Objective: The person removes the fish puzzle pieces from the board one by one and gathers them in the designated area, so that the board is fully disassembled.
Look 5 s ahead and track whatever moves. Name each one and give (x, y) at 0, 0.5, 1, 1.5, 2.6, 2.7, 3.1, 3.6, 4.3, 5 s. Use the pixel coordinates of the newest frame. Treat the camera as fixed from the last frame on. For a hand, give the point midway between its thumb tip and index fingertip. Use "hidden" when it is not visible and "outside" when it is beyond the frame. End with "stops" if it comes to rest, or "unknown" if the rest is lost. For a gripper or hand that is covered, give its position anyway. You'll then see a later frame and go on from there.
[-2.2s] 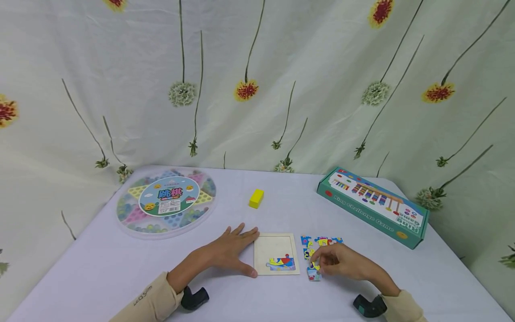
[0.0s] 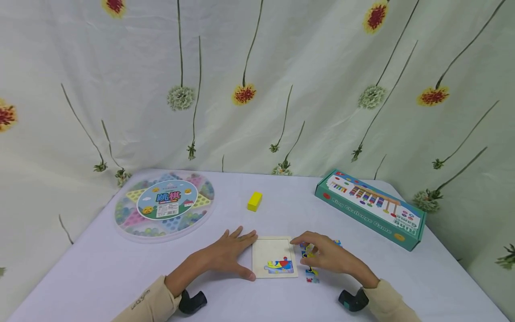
right hand: (284, 252) (267, 254) (265, 261) (268, 265) (268, 266) (268, 265) (267, 265) (266, 264) (266, 260) (272, 257)

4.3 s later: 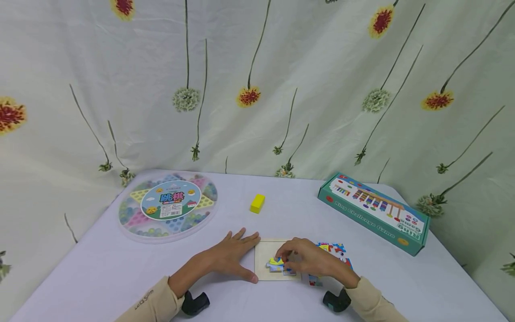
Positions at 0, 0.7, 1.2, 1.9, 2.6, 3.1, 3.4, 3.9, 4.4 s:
yellow and blue puzzle piece: (275, 265) (279, 262) (283, 262) (287, 261) (293, 261) (298, 261) (302, 261) (307, 263) (312, 265)
right hand: (269, 262) (275, 259) (277, 259) (281, 259) (287, 259) (292, 260) (296, 261) (301, 262) (306, 264)

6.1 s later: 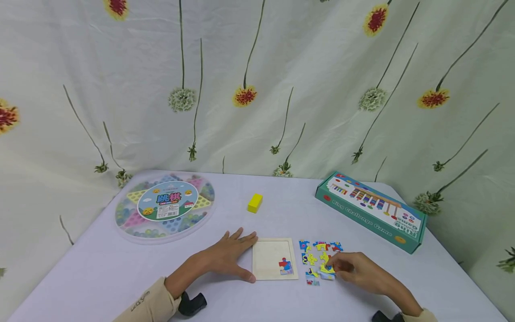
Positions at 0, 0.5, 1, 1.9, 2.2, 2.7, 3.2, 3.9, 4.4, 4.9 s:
yellow and blue puzzle piece: (327, 272) (330, 274) (331, 276) (332, 276) (333, 277) stops
right hand: (320, 270) (323, 272) (325, 274) (326, 274) (326, 275) (326, 275) (325, 268) (297, 251) (279, 255) (274, 258)

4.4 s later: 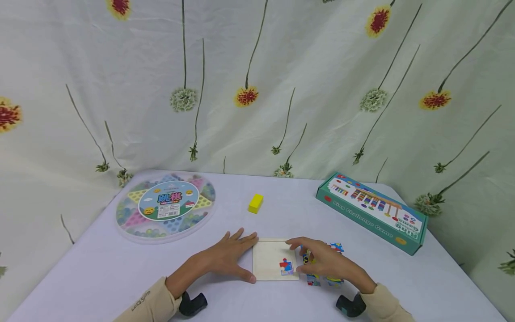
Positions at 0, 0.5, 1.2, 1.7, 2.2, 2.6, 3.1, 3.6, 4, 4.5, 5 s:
red and blue corner puzzle piece: (286, 267) (286, 267) (287, 267) (286, 267) (286, 268) (285, 268) (285, 267) (284, 266) (288, 263) (297, 263) (307, 261)
right hand: (280, 255) (275, 259) (275, 265) (276, 265) (276, 266) (276, 265) (275, 267) (275, 265) (278, 261) (286, 261) (296, 259)

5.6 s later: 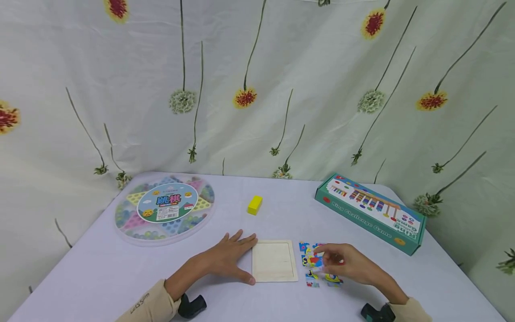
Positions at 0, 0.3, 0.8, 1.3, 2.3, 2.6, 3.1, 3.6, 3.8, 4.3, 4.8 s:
red and blue corner puzzle piece: (317, 262) (322, 263) (330, 265) (338, 268) (347, 276) (348, 278) stops
right hand: (306, 260) (311, 261) (319, 262) (327, 266) (337, 274) (338, 275) stops

